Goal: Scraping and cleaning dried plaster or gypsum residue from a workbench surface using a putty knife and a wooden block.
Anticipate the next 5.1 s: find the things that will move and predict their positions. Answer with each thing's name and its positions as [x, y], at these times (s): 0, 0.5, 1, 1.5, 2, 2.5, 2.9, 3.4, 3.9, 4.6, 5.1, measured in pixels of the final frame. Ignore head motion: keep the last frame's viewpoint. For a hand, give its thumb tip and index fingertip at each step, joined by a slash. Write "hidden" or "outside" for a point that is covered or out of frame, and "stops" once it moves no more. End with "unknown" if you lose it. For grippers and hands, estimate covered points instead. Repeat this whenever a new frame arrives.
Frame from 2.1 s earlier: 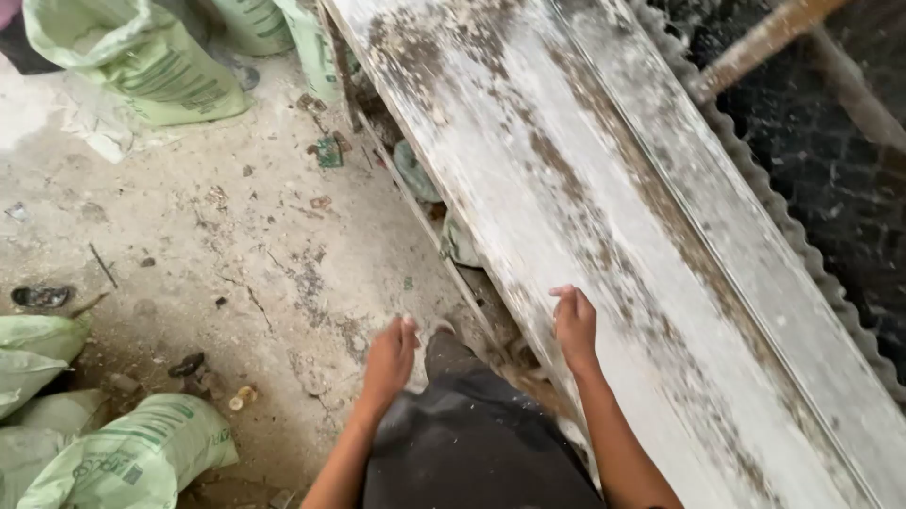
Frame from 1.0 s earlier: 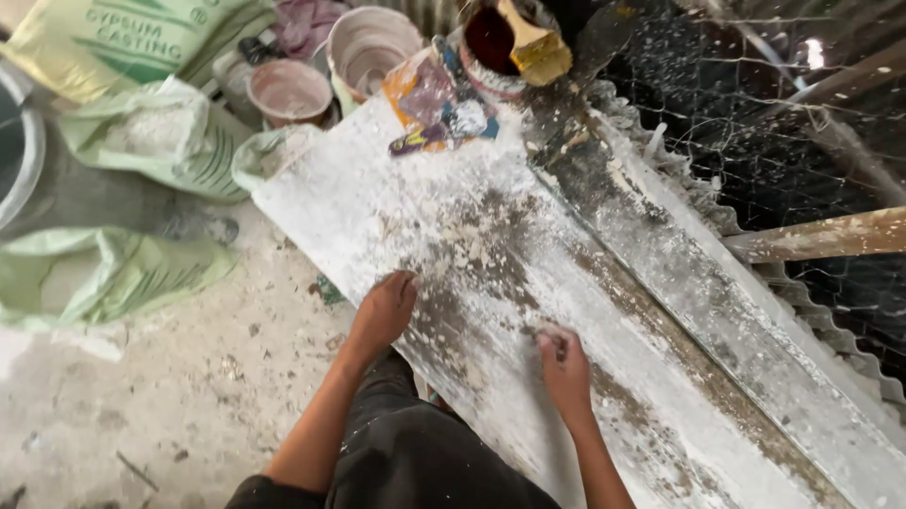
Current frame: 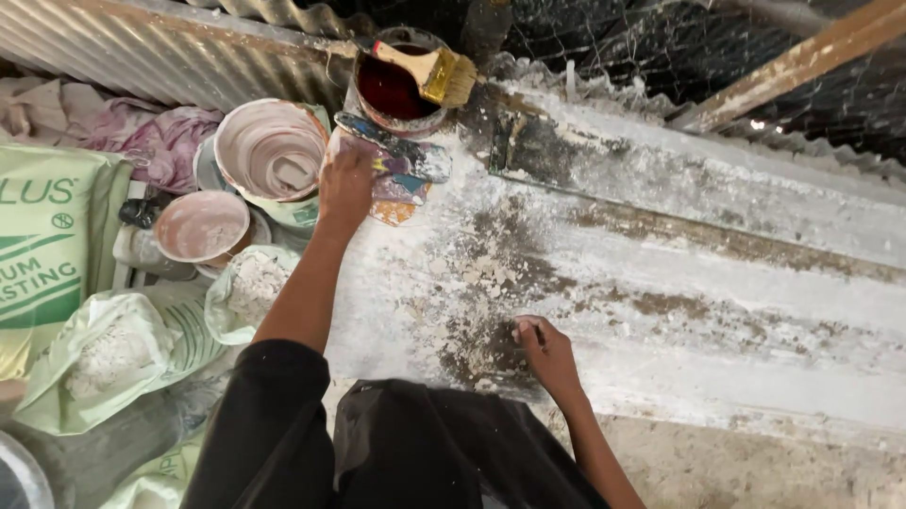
orange plastic scraper: [379, 187] [364, 185] [381, 180] [390, 229] [333, 270] [347, 288] [391, 275] [407, 268] [417, 262] [509, 265] [408, 301]
left hand: [371, 177]/[374, 155] [378, 216]/[389, 201] [392, 213]/[407, 196] [413, 241]/[433, 232] [337, 248]/[329, 221] [343, 266]/[331, 239] [385, 254]/[371, 231] [411, 243]/[401, 220] [425, 236]/[418, 213] [522, 251]/[521, 217] [402, 334]/[431, 328]
right hand: [524, 325]/[518, 322] [530, 331]/[523, 328] [532, 338]/[526, 336] [529, 328]/[524, 325] [583, 342]/[598, 329] [558, 339]/[580, 320] [561, 334]/[582, 317] [572, 336]/[590, 317] [565, 336]/[585, 317] [573, 341]/[591, 322] [573, 347]/[592, 328]

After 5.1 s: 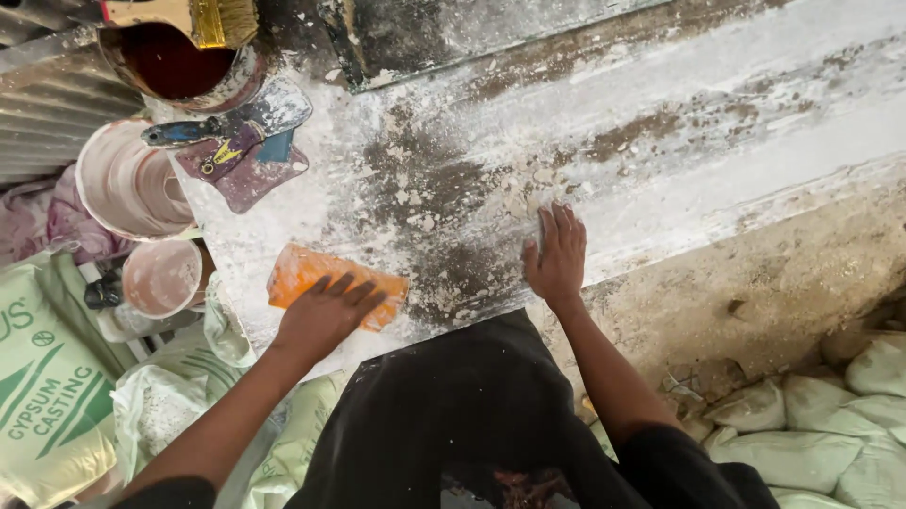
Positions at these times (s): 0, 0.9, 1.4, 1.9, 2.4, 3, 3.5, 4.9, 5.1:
orange plastic scraper: [337, 283] [364, 329] [352, 324] [415, 292] [550, 250] [417, 202] [429, 191] [396, 6] [421, 46]
left hand: [352, 315]/[380, 293] [370, 359]/[397, 342] [357, 356]/[393, 342] [415, 329]/[439, 322] [534, 262]/[543, 242] [415, 178]/[404, 145] [424, 163]/[421, 132] [442, 23]/outside [403, 15]/outside
right hand: [533, 238]/[545, 208] [609, 298]/[614, 272] [650, 330]/[656, 307] [632, 330]/[642, 309] [611, 328]/[626, 313] [538, 246]/[545, 224] [539, 176]/[536, 172] [490, 51]/[499, 12] [491, 52]/[500, 15]

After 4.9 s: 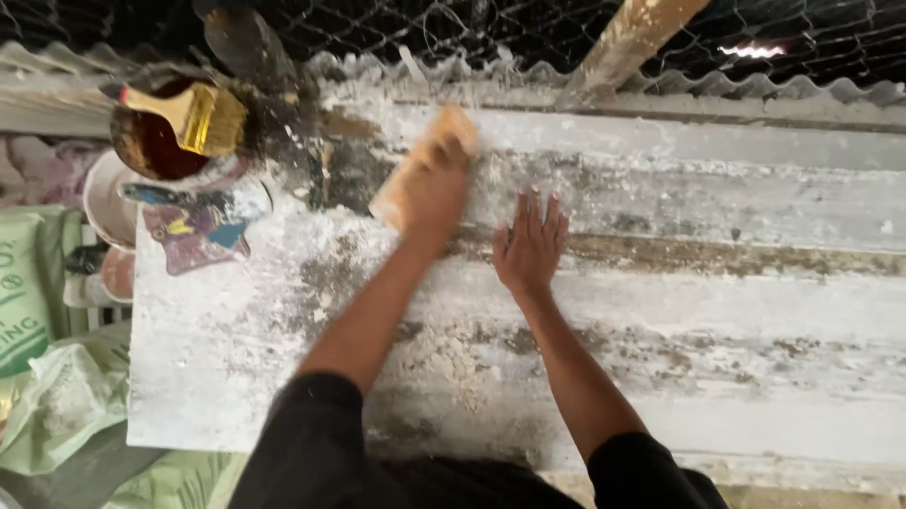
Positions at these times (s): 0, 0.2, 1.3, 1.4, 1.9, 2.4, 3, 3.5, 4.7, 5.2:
orange plastic scraper: [422, 167] [444, 194] [285, 309] [301, 292] [348, 299] [380, 309] [476, 302] [484, 327] [483, 323] [644, 370]
left hand: [463, 190]/[462, 154] [437, 164]/[432, 136] [290, 284]/[285, 267] [307, 267]/[299, 254] [350, 270]/[358, 242] [380, 286]/[385, 255] [484, 275]/[485, 248] [494, 309]/[497, 275] [490, 306]/[503, 277] [649, 348]/[640, 316]
right hand: [502, 226]/[523, 193] [503, 226]/[524, 195] [544, 387]/[568, 364] [538, 380]/[560, 356] [542, 385]/[568, 362] [554, 394]/[585, 374] [562, 402]/[592, 385] [564, 402]/[597, 385] [595, 398]/[630, 381] [647, 454]/[693, 435]

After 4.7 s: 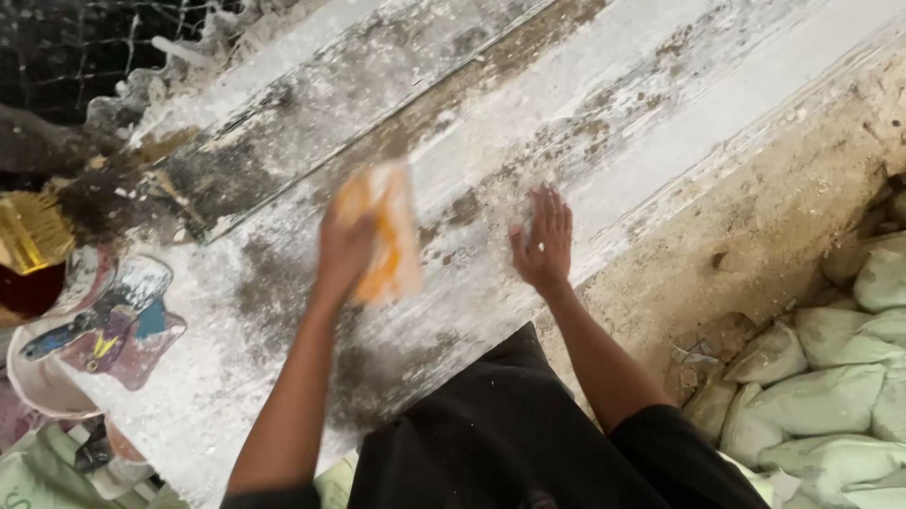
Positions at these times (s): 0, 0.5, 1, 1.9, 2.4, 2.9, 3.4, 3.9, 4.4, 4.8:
orange plastic scraper: [379, 233] [547, 173] [419, 380] [571, 277] [586, 278] [614, 272] [577, 298] [575, 285] [611, 246] [706, 176]
left hand: [371, 215]/[364, 184] [535, 152]/[510, 131] [412, 404]/[458, 369] [583, 306]/[587, 296] [601, 300]/[610, 286] [625, 298]/[635, 284] [578, 318]/[603, 299] [580, 298]/[602, 283] [630, 274]/[639, 247] [711, 188]/[715, 186]
right hand: [519, 223]/[536, 187] [585, 231]/[611, 188] [717, 233]/[736, 208] [727, 276]/[744, 263] [699, 259]/[683, 245] [712, 234]/[659, 229] [718, 204]/[678, 202] [730, 203]/[683, 197] [760, 216]/[712, 210] [759, 213]/[712, 208]

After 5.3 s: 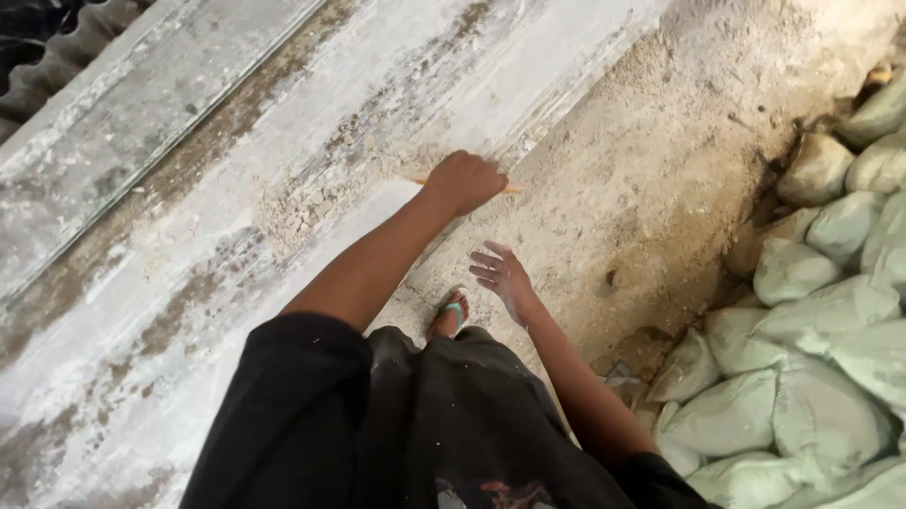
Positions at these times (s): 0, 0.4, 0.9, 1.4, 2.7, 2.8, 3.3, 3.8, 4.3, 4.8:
orange plastic scraper: [464, 184] [258, 327] [332, 254] [11, 428] [303, 211] [244, 256] [313, 195] [361, 285] [286, 237] [272, 259]
left hand: [487, 193]/[490, 193] [240, 328]/[222, 311] [314, 244]/[290, 228] outside [283, 197]/[261, 166] [220, 252]/[197, 227] [299, 192]/[275, 165] [361, 289]/[372, 262] [48, 440]/[12, 451] outside
right hand: [509, 250]/[486, 246] [446, 245]/[441, 234] [380, 242]/[385, 206] [365, 252]/[377, 209] [429, 205]/[440, 172] [446, 196]/[461, 160] [453, 163]/[453, 131] [402, 246]/[380, 213] [318, 251]/[320, 244] [319, 284]/[278, 262]

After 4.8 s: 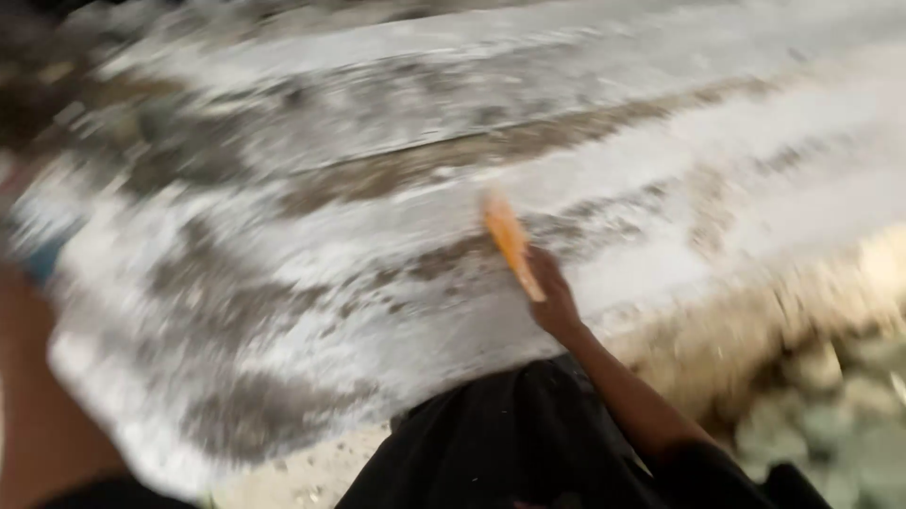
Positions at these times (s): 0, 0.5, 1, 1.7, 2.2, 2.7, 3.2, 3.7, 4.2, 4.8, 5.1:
orange plastic scraper: [511, 246] [650, 279] [759, 296] [774, 287] [783, 294] [781, 307] [795, 322] [762, 273] [796, 282] [775, 279] [797, 275]
putty knife with blue-black handle: [154, 252] [267, 235] [680, 288] [720, 258] [853, 219] [663, 255] [850, 220] [677, 236] [772, 182] [750, 213] [811, 191]
left hand: [96, 209]/[60, 190] [310, 291]/[316, 270] [581, 309]/[622, 290] [628, 273]/[661, 258] [752, 228]/[774, 218] [572, 278]/[612, 265] [755, 235]/[772, 227] [586, 256]/[618, 241] [699, 186]/[712, 181] [652, 231]/[678, 218] [721, 204]/[736, 195]
right hand: [537, 285]/[525, 254] [627, 323]/[619, 328] [741, 327]/[730, 312] [773, 312]/[749, 302] [780, 321]/[752, 312] [778, 332]/[767, 324] [790, 344]/[770, 333] [756, 306]/[732, 300] [782, 315]/[758, 307] [769, 311]/[752, 301] [794, 304]/[773, 292]

